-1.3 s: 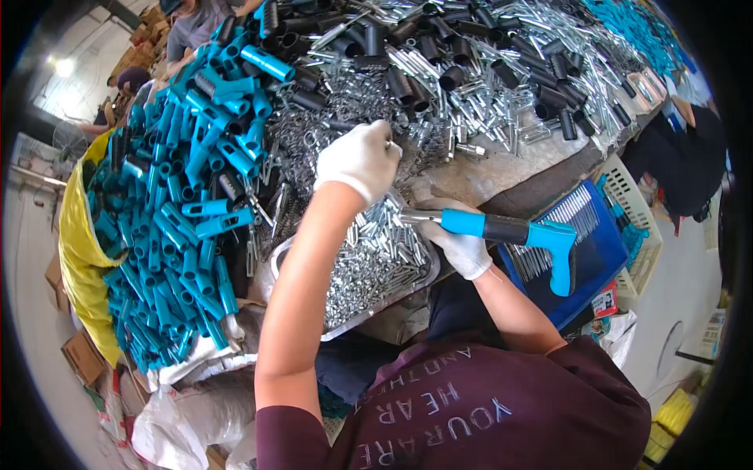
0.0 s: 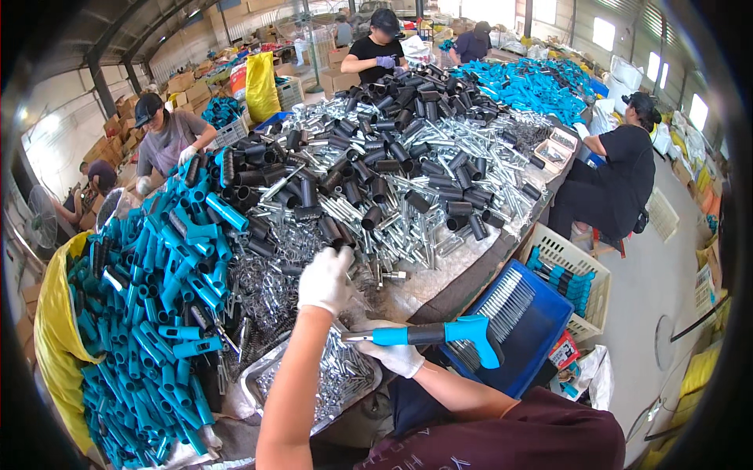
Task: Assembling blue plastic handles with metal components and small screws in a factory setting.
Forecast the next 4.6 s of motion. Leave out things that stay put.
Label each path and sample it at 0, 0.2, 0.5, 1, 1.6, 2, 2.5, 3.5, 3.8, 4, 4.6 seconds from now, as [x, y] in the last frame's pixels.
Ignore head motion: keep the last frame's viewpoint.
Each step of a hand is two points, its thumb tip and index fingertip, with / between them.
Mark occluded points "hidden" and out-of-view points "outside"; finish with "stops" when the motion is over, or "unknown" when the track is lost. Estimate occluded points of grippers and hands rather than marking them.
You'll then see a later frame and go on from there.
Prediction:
blue and black pistol-grip tool with metal barrel: [426, 335] [425, 332] [413, 326] [392, 355] [393, 359] [396, 358] [394, 361] [399, 357] [404, 353] [424, 354] [396, 399]
small metal sleeve with coil spring: [310, 308] [308, 313] [291, 375] [307, 400] [322, 406] [317, 412] [322, 416] [314, 415] [323, 413] hidden hidden
left hand: [348, 282]/[344, 257] [298, 305]/[307, 304] [274, 373]/[288, 367] [305, 406]/[303, 397] [313, 409]/[316, 414] [321, 412]/[318, 410] [330, 421]/[317, 400] [322, 413]/[314, 400] [342, 418]/[319, 389] [378, 433]/[372, 416] [360, 413]/[353, 398]
right hand: [359, 344]/[353, 333] [360, 346]/[354, 334] [355, 358]/[343, 342] [348, 383]/[336, 369] [350, 393]/[338, 380] [355, 391]/[343, 379] [358, 398]/[344, 385] [356, 391]/[345, 380] [359, 389]/[350, 379] [362, 425]/[357, 417] [413, 405]/[403, 393]

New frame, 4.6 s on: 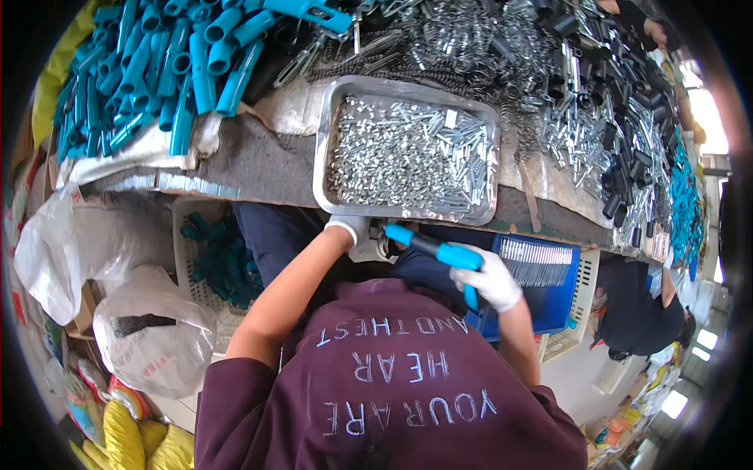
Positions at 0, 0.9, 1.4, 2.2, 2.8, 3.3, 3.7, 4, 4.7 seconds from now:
blue and black pistol-grip tool with metal barrel: [428, 246] hidden hidden hidden [367, 268] hidden hidden hidden hidden
left hand: [374, 223]/[380, 203] [354, 192]/[349, 173] [404, 260]/[405, 240] [412, 267]/[411, 246] [374, 275]/[365, 264] [188, 233]/[188, 236] [239, 268]/[236, 256] [244, 236]/[253, 222] [409, 146]/[420, 157]
right hand: [455, 272]/[448, 250] [385, 233]/[390, 229] [394, 235]/[398, 222] [372, 246]/[360, 245] [394, 213]/[378, 218] [412, 225]/[401, 231] [525, 192]/[515, 191] [549, 109]/[562, 123] [464, 213]/[458, 198]

